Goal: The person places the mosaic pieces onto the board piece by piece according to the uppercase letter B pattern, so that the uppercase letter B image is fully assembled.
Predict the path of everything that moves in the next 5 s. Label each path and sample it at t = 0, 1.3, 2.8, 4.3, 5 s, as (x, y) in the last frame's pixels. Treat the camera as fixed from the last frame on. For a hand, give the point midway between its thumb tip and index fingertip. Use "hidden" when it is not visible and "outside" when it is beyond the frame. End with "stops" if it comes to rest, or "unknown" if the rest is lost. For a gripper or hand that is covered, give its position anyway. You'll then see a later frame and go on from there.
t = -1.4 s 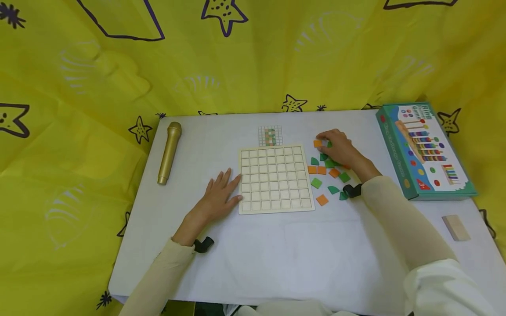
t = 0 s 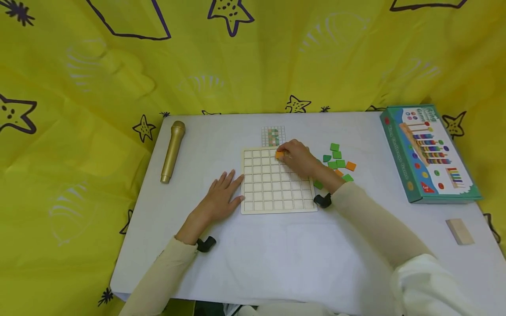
orange square tile: (280, 155) (266, 161) stops
light green square tile: (334, 147) (334, 147) (329, 144) (289, 157) (276, 160)
right hand: (282, 154) (268, 162) (332, 144) (293, 155) (279, 162)

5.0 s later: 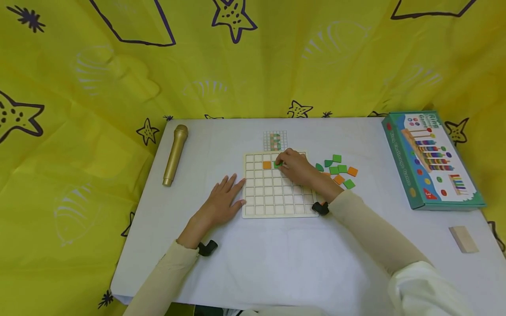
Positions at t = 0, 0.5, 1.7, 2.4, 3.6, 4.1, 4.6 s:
dark green quarter-circle tile: (319, 168) (319, 168) (320, 166) (318, 159) (307, 157) (288, 164) (284, 163)
right hand: (281, 166) (279, 167) (324, 166) (321, 160) (310, 157) (290, 163) (287, 164)

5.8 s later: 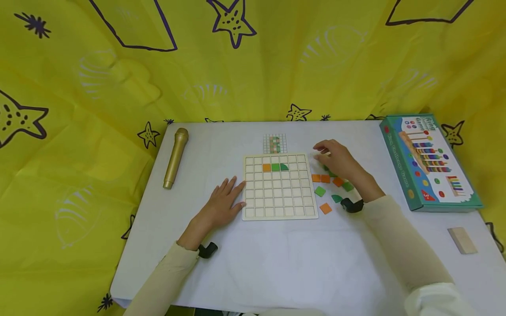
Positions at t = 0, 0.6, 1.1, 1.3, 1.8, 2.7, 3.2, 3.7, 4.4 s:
light green square tile: hidden (336, 161) (335, 159) (336, 159) (320, 156) (271, 176) (267, 176) stops
right hand: (318, 152) (340, 158) (340, 158) (341, 158) (324, 155) (273, 176) (271, 178) (272, 176) (339, 162)

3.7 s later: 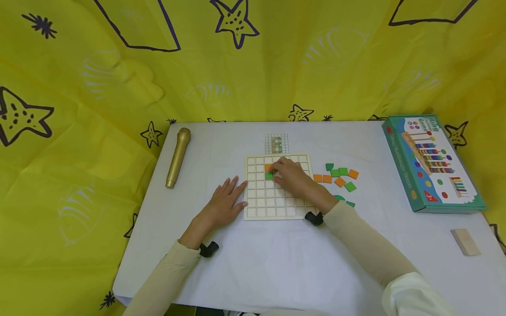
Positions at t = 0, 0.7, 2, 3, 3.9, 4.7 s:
orange square tile: (353, 174) hidden (354, 171) (296, 172) (287, 174) (287, 175)
right hand: (274, 176) (341, 162) (358, 171) (298, 171) (291, 177) (345, 174)

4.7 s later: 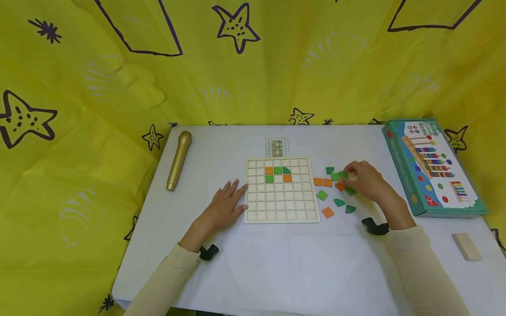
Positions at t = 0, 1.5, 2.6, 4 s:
orange square tile: (340, 186) (316, 178) (271, 186) (269, 187)
right hand: (346, 178) (319, 176) (273, 190) (348, 168)

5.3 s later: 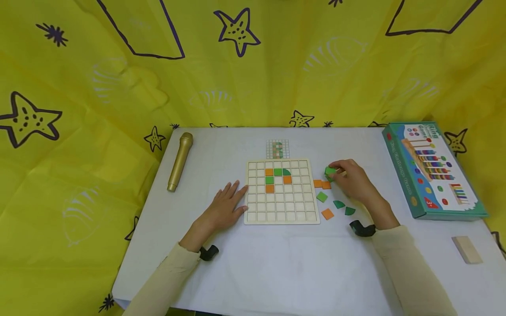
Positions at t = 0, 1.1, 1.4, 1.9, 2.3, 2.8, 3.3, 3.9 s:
light green square tile: (330, 172) (280, 187) stops
right hand: (334, 172) (283, 191) (282, 191) (301, 176) (328, 170) (324, 169) stops

